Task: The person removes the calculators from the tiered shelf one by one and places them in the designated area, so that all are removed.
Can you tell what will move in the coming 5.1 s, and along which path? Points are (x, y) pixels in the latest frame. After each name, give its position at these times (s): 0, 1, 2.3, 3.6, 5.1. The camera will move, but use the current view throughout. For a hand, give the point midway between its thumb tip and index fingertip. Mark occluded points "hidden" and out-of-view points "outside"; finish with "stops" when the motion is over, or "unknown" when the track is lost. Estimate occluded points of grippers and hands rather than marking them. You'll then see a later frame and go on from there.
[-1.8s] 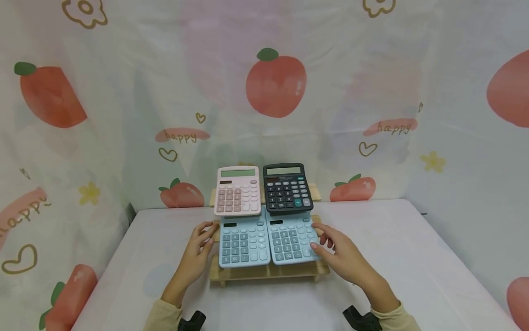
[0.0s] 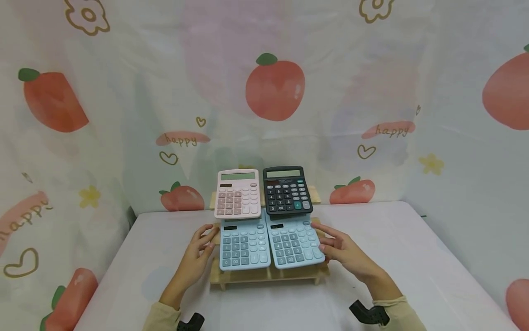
light blue calculator: (293, 241) (308, 245) (340, 250) (356, 231) (347, 231)
right hand: (323, 234) (340, 241) (371, 247) (385, 233) (375, 231)

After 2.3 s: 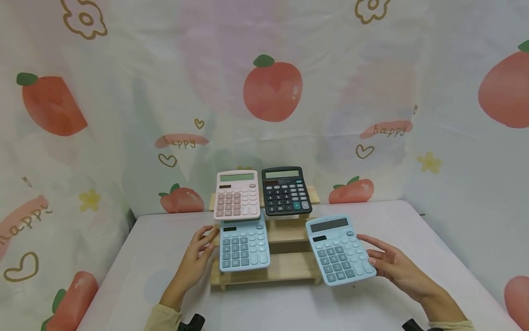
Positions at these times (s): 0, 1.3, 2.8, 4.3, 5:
light blue calculator: (340, 249) (355, 230) (347, 231) stops
right hand: (370, 246) (384, 232) (375, 230) (376, 235) (376, 237)

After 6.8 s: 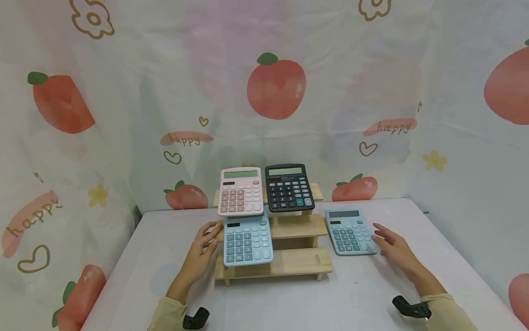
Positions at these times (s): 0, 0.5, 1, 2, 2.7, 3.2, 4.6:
right hand: (381, 229) (379, 225) (369, 226) (344, 232) (317, 243) (301, 250) (279, 239)

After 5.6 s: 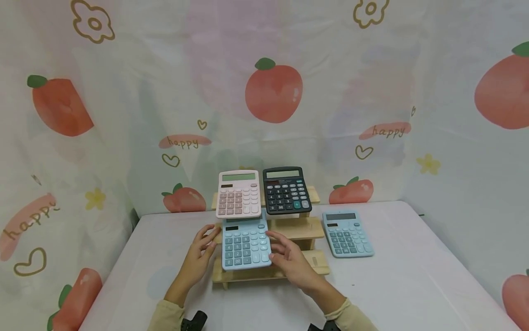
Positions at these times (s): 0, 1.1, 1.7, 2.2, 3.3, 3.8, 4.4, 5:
light blue calculator: (246, 242) (256, 253) (265, 259) (275, 260) (308, 253) (319, 251) (331, 249) (345, 242)
right hand: (276, 242) (288, 251) (297, 255) (309, 258) (342, 255) (353, 253) (364, 253) (377, 245)

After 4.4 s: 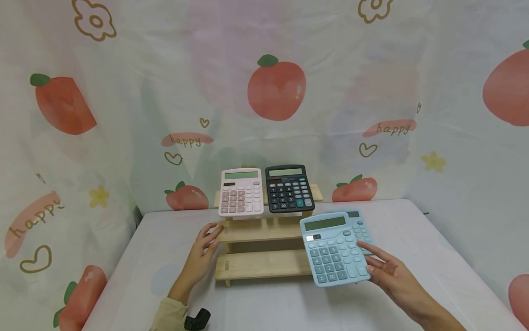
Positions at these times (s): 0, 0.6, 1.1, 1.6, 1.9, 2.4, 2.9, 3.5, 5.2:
light blue calculator: (334, 248) (348, 241) (360, 235) (367, 232) (372, 232) (382, 230) (392, 227) stops
right hand: (367, 252) (381, 245) (393, 238) (399, 237) (403, 235) (411, 232) (422, 228) stops

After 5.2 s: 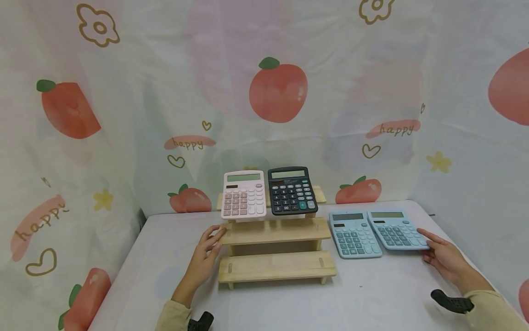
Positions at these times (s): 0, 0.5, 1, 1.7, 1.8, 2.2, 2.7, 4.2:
right hand: (429, 230) (430, 230) (427, 231) (435, 229) (436, 229) (427, 224) (402, 222) (349, 209)

